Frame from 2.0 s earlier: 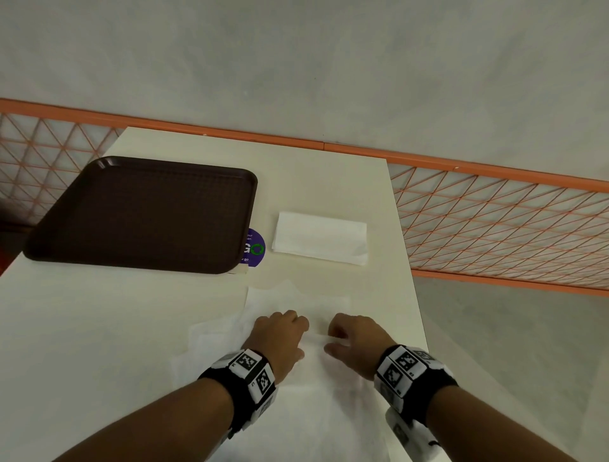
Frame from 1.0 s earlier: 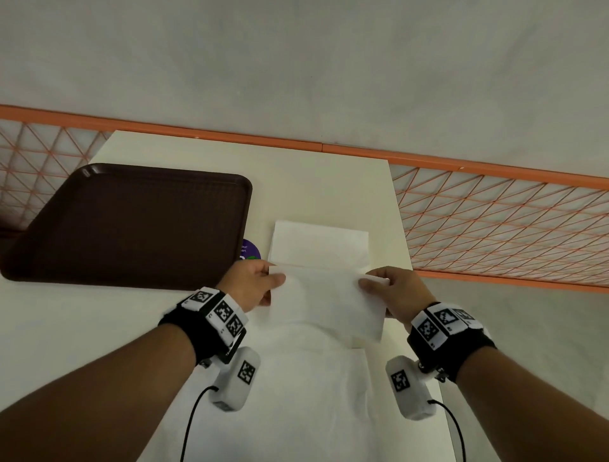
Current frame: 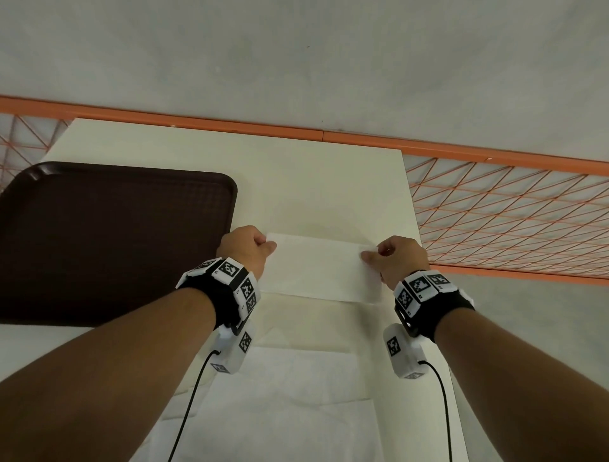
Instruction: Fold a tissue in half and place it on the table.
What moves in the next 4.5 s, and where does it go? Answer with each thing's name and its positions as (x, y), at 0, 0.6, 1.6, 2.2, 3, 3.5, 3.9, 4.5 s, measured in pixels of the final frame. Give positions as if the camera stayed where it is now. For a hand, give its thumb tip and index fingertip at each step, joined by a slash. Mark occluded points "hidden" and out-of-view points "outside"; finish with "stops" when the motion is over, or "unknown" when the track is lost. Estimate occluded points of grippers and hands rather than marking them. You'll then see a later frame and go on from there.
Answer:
white tissue: (281, 405) (281, 405) (280, 439) (285, 422) (288, 412) (289, 417) (301, 403) (319, 326)
left hand: (273, 240)/(264, 244) (265, 300)/(259, 299) (248, 402)/(252, 391) outside/(250, 424) (263, 399)/(264, 376) (276, 418)/(280, 390) (251, 394)/(249, 391) (268, 295)/(253, 313)
right hand: (363, 252)/(376, 255) (318, 348)/(325, 338) (296, 415)/(291, 406) outside/(293, 446) (277, 436)/(292, 394) (295, 423)/(299, 416) (339, 398)/(339, 404) (376, 317)/(379, 321)

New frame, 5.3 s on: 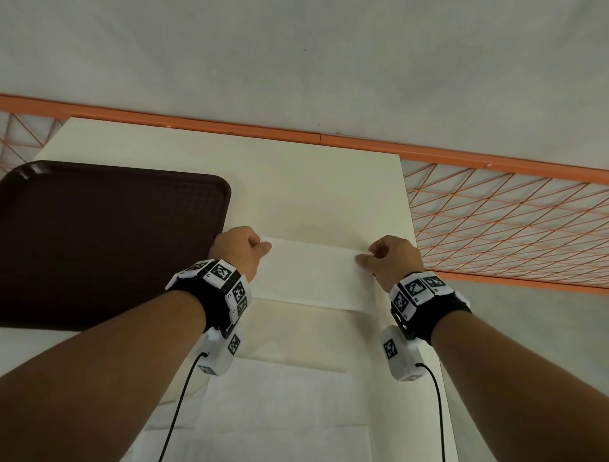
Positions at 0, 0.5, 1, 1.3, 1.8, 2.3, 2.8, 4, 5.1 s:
white tissue: (281, 414) (281, 414) (281, 414) (290, 443) (272, 447) (277, 428) (286, 418) (286, 421) (290, 396)
left hand: (268, 240)/(257, 247) (274, 359)/(263, 353) outside/(265, 417) outside/(251, 444) (220, 432)/(228, 424) (255, 448)/(260, 403) (267, 432)/(273, 404) (246, 448)/(243, 387) (253, 381)/(249, 367)
right hand: (358, 257)/(370, 255) (302, 396)/(308, 378) outside/(291, 454) outside/(285, 452) (297, 447)/(301, 443) outside/(285, 445) (286, 442)/(298, 415) (316, 454)/(338, 419) (334, 384)/(339, 393)

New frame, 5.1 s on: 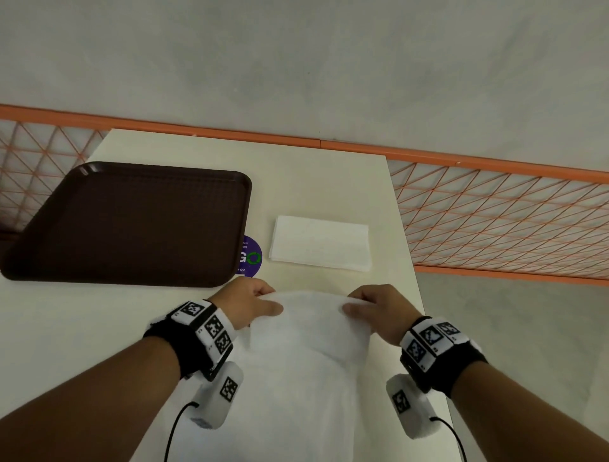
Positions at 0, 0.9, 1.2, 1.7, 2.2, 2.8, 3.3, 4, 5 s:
white tissue: (310, 327) (321, 243) stops
white tissue: hidden (296, 368) (296, 368) (296, 368) (302, 351) (298, 394) (301, 386) (302, 380) (320, 368)
left hand: (284, 311)/(280, 303) (284, 224)/(276, 223) (286, 221)/(276, 218) (285, 324)/(286, 305) (279, 287)/(282, 288) (280, 357)/(285, 355) (291, 386)/(282, 378) (287, 376)/(285, 331) (294, 342)/(290, 334)
right hand: (344, 309)/(348, 314) (358, 232)/(366, 232) (353, 234)/(363, 231) (315, 343)/(321, 315) (334, 299)/(335, 301) (329, 372)/(328, 373) (319, 383)/(319, 350) (327, 379)/(336, 335) (346, 349)/(345, 352)

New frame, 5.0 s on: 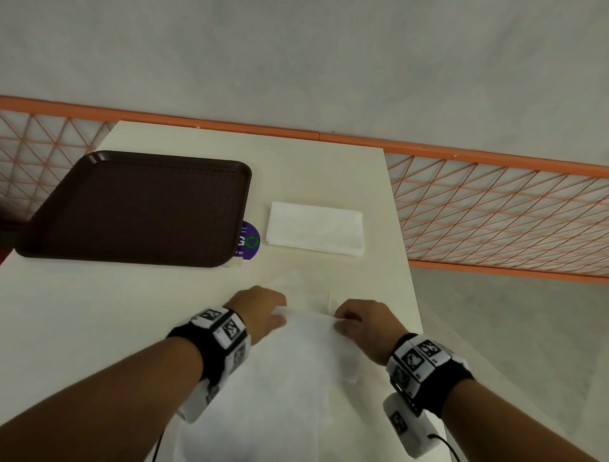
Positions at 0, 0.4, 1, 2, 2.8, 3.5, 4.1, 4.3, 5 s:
white tissue: (312, 343) (319, 263) (315, 229) stops
white tissue: hidden (272, 370) (272, 370) (272, 370) (289, 353) (285, 338) (284, 356) (285, 353) (285, 348)
left hand: (287, 317)/(284, 311) (277, 242)/(275, 249) (279, 207)/(272, 210) (265, 339)/(269, 312) (241, 315)/(237, 317) (256, 292)/(261, 292) (264, 335)/(265, 325) (263, 335)/(265, 319) (264, 332)/(270, 310)
right hand: (336, 324)/(335, 326) (353, 245)/(356, 249) (350, 213)/(358, 212) (286, 338)/(290, 321) (318, 310)/(320, 311) (303, 302)/(300, 300) (285, 372)/(295, 358) (294, 336)/(296, 316) (296, 335)/(292, 311)

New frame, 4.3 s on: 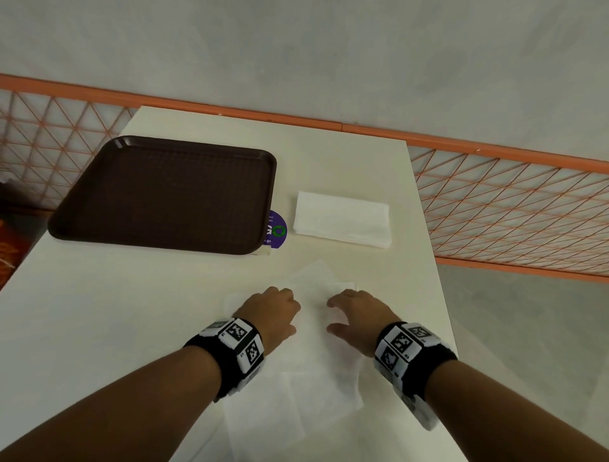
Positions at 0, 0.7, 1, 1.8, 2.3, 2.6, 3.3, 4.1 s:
white tissue: (309, 341) (311, 336) (306, 339) (319, 338) (334, 268) (345, 222) stops
left hand: (297, 322)/(296, 307) (296, 319)/(301, 298) (292, 323)/(299, 294) (291, 322)/(291, 311) (298, 252)/(296, 253) (307, 202)/(302, 212) (302, 196)/(293, 200) (285, 314)/(278, 291)
right hand: (327, 324)/(326, 304) (328, 323)/(323, 300) (325, 344)/(329, 334) (345, 326)/(350, 318) (377, 254)/(378, 255) (385, 209)/(389, 215) (376, 205)/(390, 207) (299, 311)/(319, 295)

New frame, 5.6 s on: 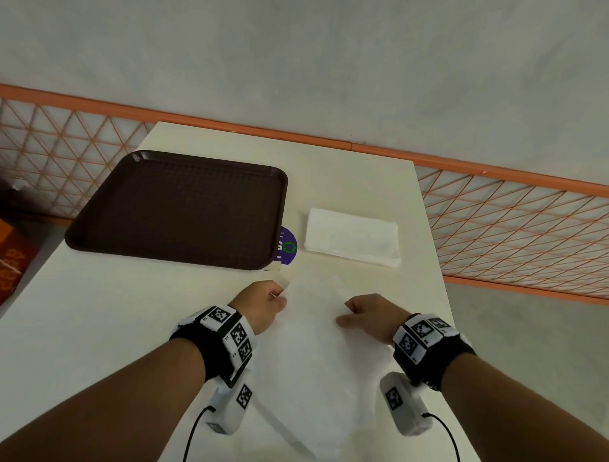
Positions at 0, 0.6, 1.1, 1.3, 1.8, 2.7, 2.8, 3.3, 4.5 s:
white tissue: (309, 352) (325, 339) (325, 352) (321, 358) (321, 357) (333, 347) (343, 339) (353, 251) (354, 235)
left hand: (285, 296)/(286, 302) (306, 295)/(304, 271) (315, 349)/(306, 348) (322, 330)/(313, 325) (324, 355)/(320, 319) (330, 328)/(328, 318) (327, 322)/(322, 318) (316, 226)/(314, 232) (309, 324)/(306, 317)
right hand: (334, 321)/(342, 321) (346, 289)/(340, 290) (356, 348)/(347, 344) (342, 372)/(349, 358) (344, 367)/(344, 345) (350, 334)/(352, 330) (359, 319)/(360, 317) (395, 243)/(400, 243) (344, 319)/(362, 314)

